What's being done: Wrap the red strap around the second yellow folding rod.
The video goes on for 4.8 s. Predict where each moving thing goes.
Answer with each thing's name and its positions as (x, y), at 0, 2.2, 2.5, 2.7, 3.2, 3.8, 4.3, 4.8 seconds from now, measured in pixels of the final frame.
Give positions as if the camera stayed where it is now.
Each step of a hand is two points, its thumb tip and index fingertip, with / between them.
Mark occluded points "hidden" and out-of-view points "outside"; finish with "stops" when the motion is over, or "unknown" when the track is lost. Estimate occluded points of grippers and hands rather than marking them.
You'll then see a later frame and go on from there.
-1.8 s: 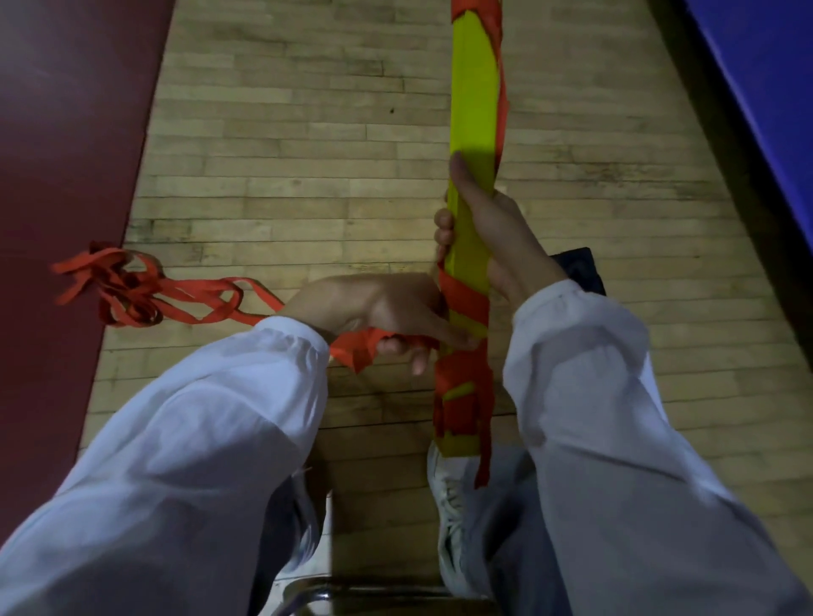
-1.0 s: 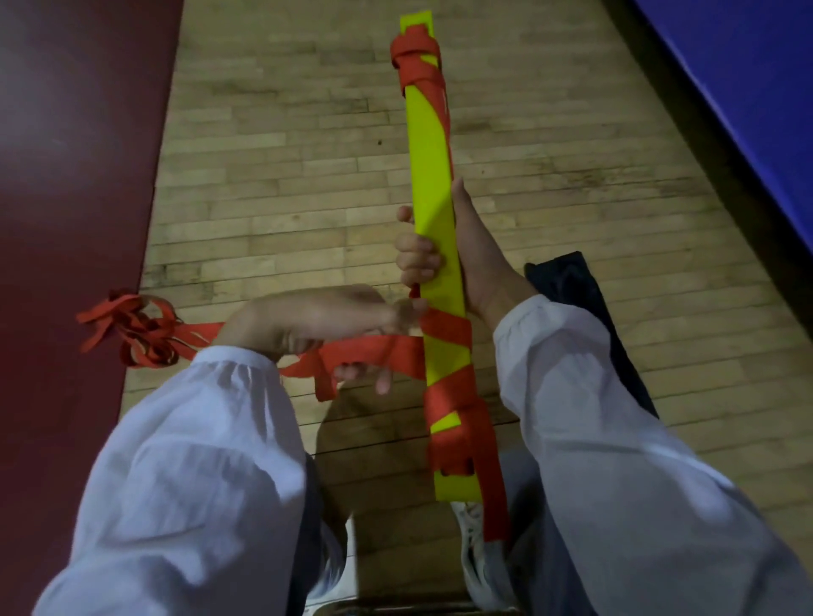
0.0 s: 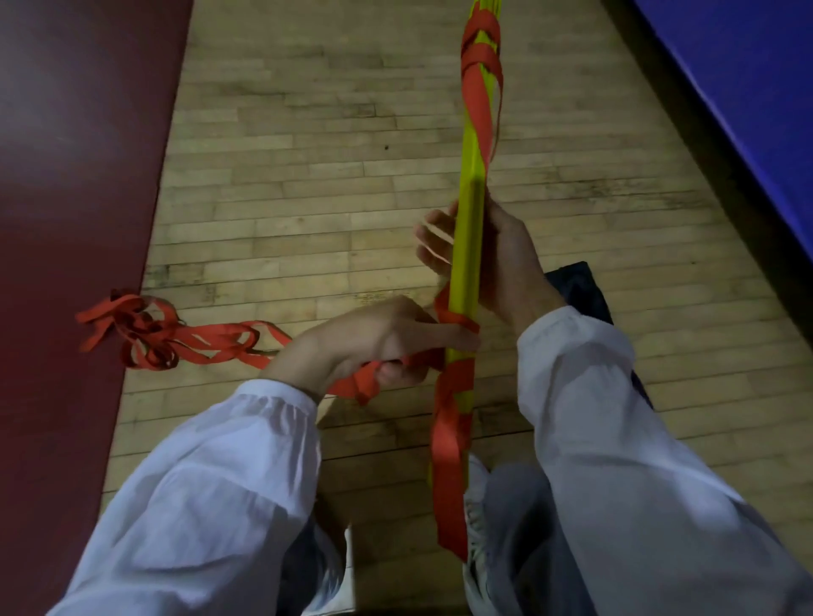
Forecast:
yellow folding rod: (467, 241) (479, 259) (458, 250) (448, 257) (470, 257) (458, 262) (463, 260) (484, 280)
right hand: (474, 188)/(448, 215) (496, 158)/(450, 224) (463, 163)/(434, 239) (443, 177)/(427, 248) (479, 164)/(448, 209) (439, 176)/(418, 226) (461, 169)/(408, 214) (477, 152)/(443, 215)

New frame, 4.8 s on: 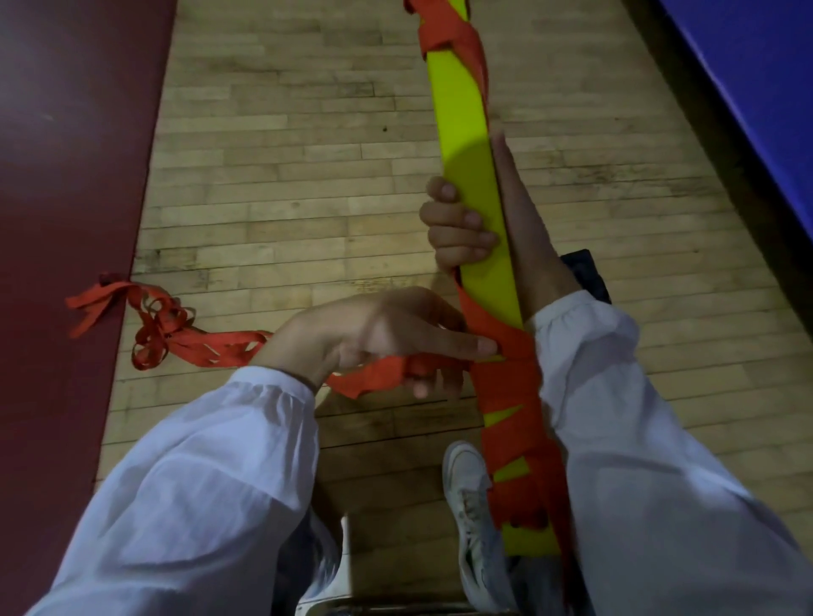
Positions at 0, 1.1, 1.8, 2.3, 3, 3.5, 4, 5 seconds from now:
yellow folding rod: (488, 267) (472, 253) (462, 265) (452, 254) (473, 269) (454, 256) (443, 255) (445, 264)
red strap: (375, 375) (377, 372) (367, 363) (355, 368) (368, 376) (365, 356) (362, 369) (363, 360)
left hand: (494, 349)/(478, 371) (507, 320)/(468, 350) (470, 302)/(454, 358) (473, 329)/(444, 361) (485, 325)/(467, 350) (474, 303)/(449, 359) (474, 322)/(446, 354) (446, 318)/(428, 346)
right hand: (482, 129)/(445, 197) (472, 138)/(425, 180) (431, 166)/(397, 189) (417, 178)/(401, 203) (470, 150)/(411, 194) (454, 146)/(419, 213) (434, 155)/(416, 223) (419, 174)/(412, 217)

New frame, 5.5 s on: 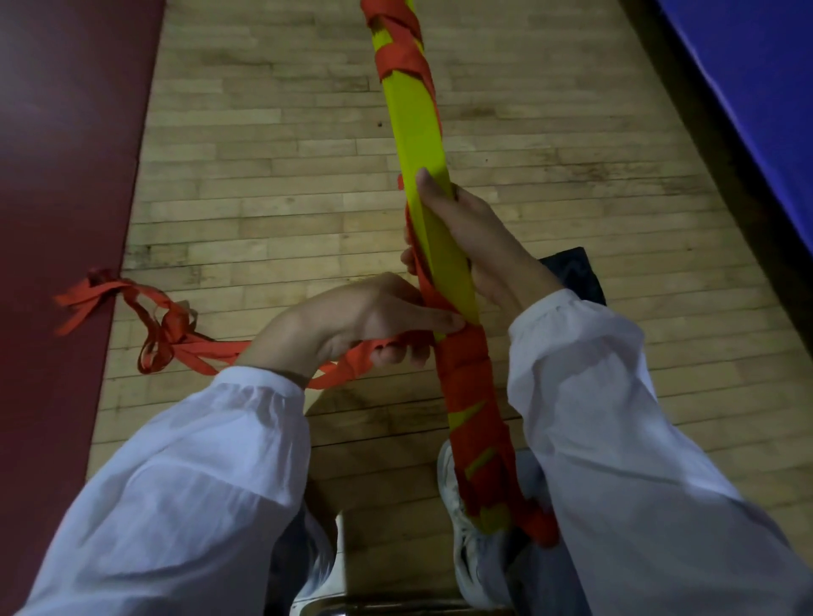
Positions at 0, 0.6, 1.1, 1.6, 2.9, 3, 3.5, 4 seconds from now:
yellow folding rod: (445, 260) (465, 274) (446, 269) (444, 267) (444, 271) (446, 270) (463, 284) (453, 280)
left hand: (465, 320)/(439, 348) (471, 339)/(457, 367) (457, 326)/(428, 353) (476, 323)/(443, 354) (458, 327)/(437, 353) (460, 329)/(440, 357) (470, 344)/(447, 383) (456, 343)/(431, 367)
right hand: (411, 174)/(401, 209) (475, 131)/(423, 200) (444, 139)/(416, 226) (473, 133)/(404, 213) (399, 180)/(406, 215) (402, 178)/(405, 217) (468, 128)/(390, 186) (456, 132)/(412, 213)

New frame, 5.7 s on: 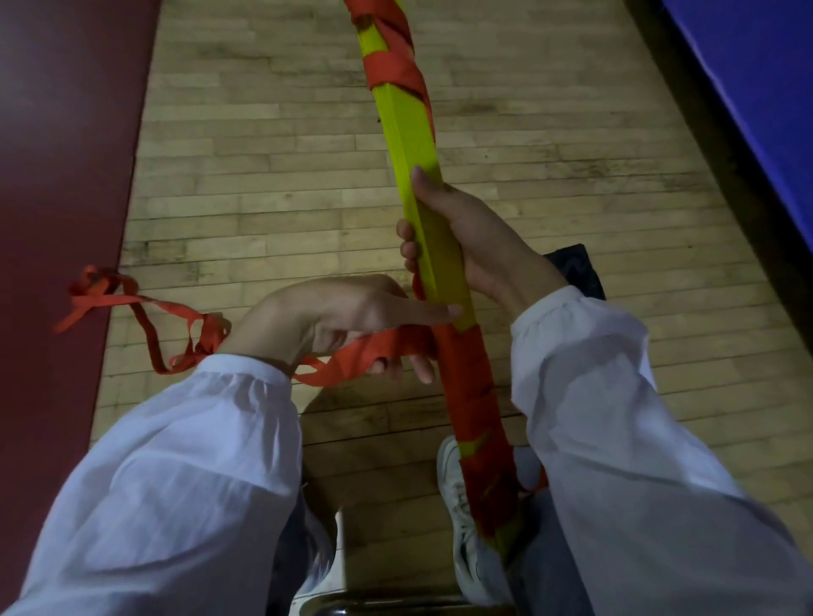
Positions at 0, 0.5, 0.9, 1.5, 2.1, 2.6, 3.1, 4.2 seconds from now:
yellow folding rod: (442, 269) (450, 270) (466, 284) (446, 280) (435, 282) (461, 282) (440, 284) (461, 293)
red strap: hidden (357, 350) (371, 349) (358, 357) (356, 355) (373, 346) (361, 353) (368, 346)
right hand: (405, 170)/(405, 203) (419, 158)/(404, 193) (449, 147)/(411, 191) (426, 152)/(398, 224) (421, 161)/(393, 233) (447, 151)/(422, 185) (407, 170)/(404, 220) (455, 133)/(400, 188)

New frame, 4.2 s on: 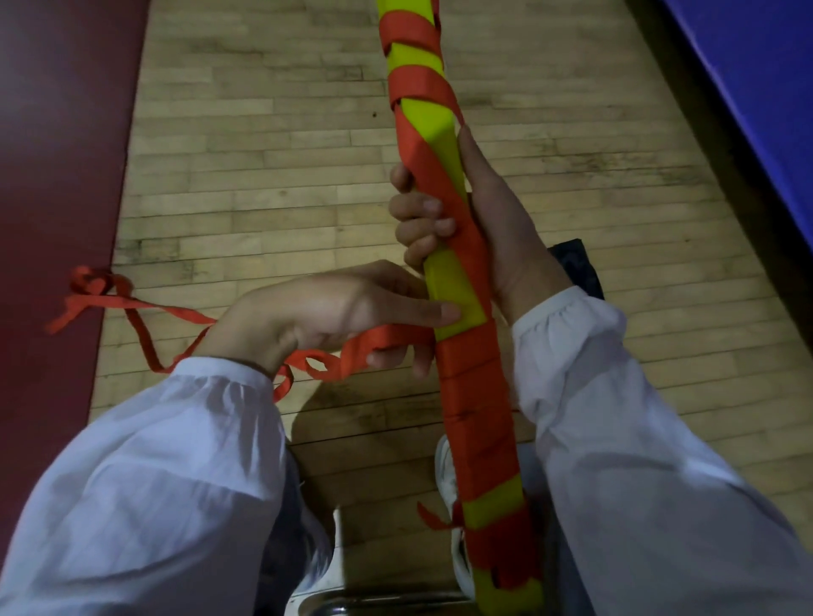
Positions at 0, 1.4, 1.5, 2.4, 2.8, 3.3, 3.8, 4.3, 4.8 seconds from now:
yellow folding rod: (455, 290) (431, 270) (438, 271) (441, 284) (440, 286) (459, 291) (443, 295) (433, 293) (455, 294)
left hand: (464, 310)/(451, 354) (435, 317)/(433, 323) (429, 308)/(432, 315) (412, 307)/(407, 319) (454, 315)/(435, 336) (456, 303)/(434, 327) (440, 327)/(427, 346) (453, 305)/(432, 321) (477, 273)/(449, 318)
right hand: (447, 126)/(392, 183) (416, 141)/(389, 222) (430, 131)/(396, 196) (393, 169)/(398, 221) (383, 184)/(394, 224) (446, 134)/(405, 189) (388, 166)/(397, 233) (374, 180)/(389, 239) (426, 141)/(401, 197)

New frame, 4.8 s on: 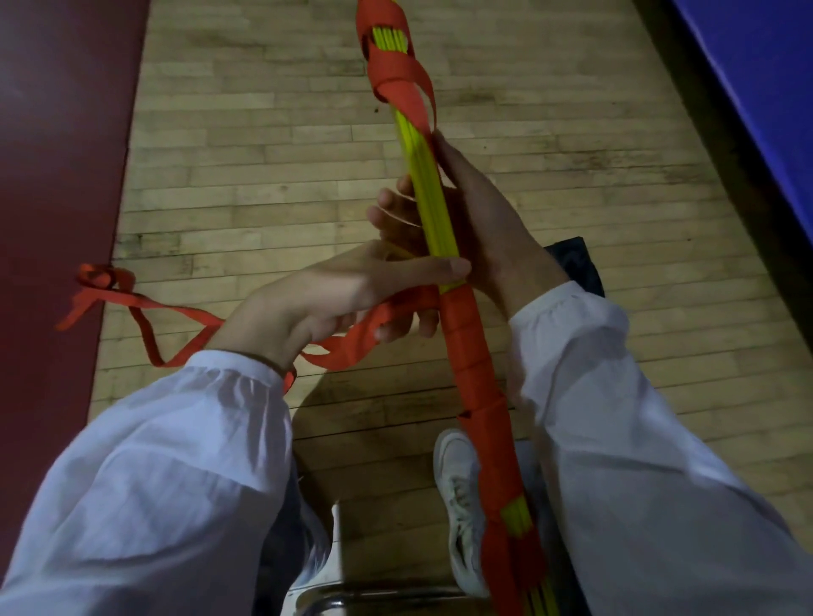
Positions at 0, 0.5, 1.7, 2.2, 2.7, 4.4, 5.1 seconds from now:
yellow folding rod: (453, 290) (434, 293) (447, 288) (432, 287) (420, 278) (436, 298) (443, 294)
red strap: (363, 334) (354, 341) (356, 346) (351, 349) (346, 351) (350, 345) (355, 341)
left hand: (475, 268)/(447, 314) (430, 294)/(421, 319) (453, 320)/(426, 345) unknown
right hand: (425, 135)/(400, 191) (396, 158)/(388, 213) (436, 119)/(346, 181) (425, 134)/(376, 207) (409, 148)/(379, 215) (397, 162)/(394, 205) (437, 123)/(379, 184)

